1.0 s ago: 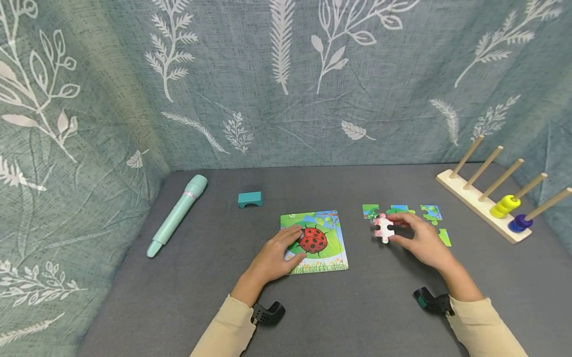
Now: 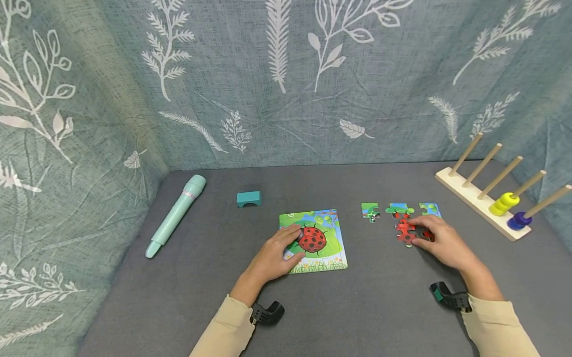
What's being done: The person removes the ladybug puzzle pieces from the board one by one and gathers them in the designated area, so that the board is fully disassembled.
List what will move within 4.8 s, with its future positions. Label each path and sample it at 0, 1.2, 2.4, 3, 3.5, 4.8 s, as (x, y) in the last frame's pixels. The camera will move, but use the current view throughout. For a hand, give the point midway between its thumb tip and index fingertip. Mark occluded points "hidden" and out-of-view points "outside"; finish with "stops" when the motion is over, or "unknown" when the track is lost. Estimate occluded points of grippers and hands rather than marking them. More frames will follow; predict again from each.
ladybug head puzzle piece: hidden hidden (294, 237) (294, 237) (294, 237) (308, 229)
left hand: (292, 240) (293, 237) (283, 235) (280, 236) unknown
right hand: (393, 229) (387, 222) (304, 233) (286, 236) (286, 238) (298, 227)

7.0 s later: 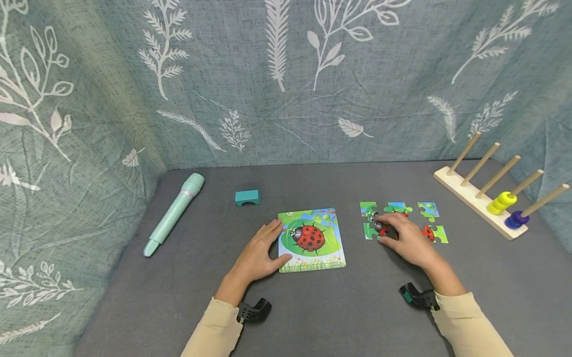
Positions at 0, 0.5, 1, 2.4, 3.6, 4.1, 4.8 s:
lime and white corner puzzle piece: (334, 258) (334, 258) (334, 258) (333, 253) (438, 256) (442, 259) (442, 258)
right hand: (362, 227) (342, 235) (321, 248) (323, 247) (424, 252) (428, 255) (430, 252)

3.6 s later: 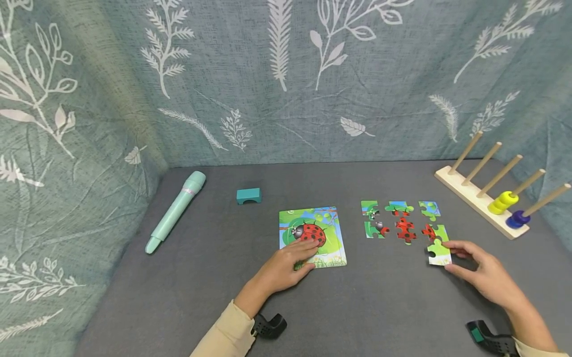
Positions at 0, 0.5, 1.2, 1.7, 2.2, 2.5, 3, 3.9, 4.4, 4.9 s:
green and white edge puzzle piece: (316, 260) (316, 260) (316, 260) (316, 260) (316, 260) (316, 260) (316, 260) (311, 256) (312, 254) (332, 245)
right hand: (425, 251) (428, 254) (431, 251) (422, 248) (367, 246) (336, 246) (304, 247) (303, 251) (303, 248) (322, 243)

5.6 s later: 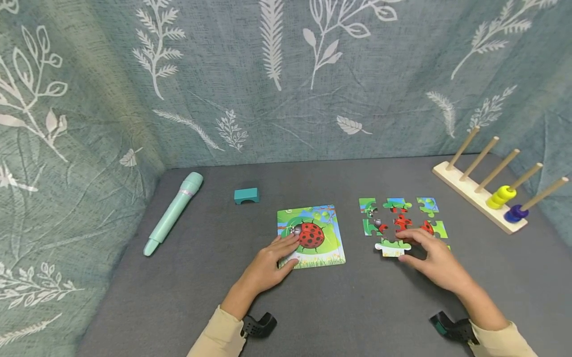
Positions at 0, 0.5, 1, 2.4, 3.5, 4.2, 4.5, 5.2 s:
green and white edge puzzle piece: (392, 248) (411, 254) stops
grassy white corner puzzle piece: hidden hidden hidden hidden (289, 260) (289, 259) (289, 258) (297, 250)
right hand: (381, 244) (397, 248) (399, 250) (342, 247) (284, 254) (284, 252) (283, 252) (289, 245)

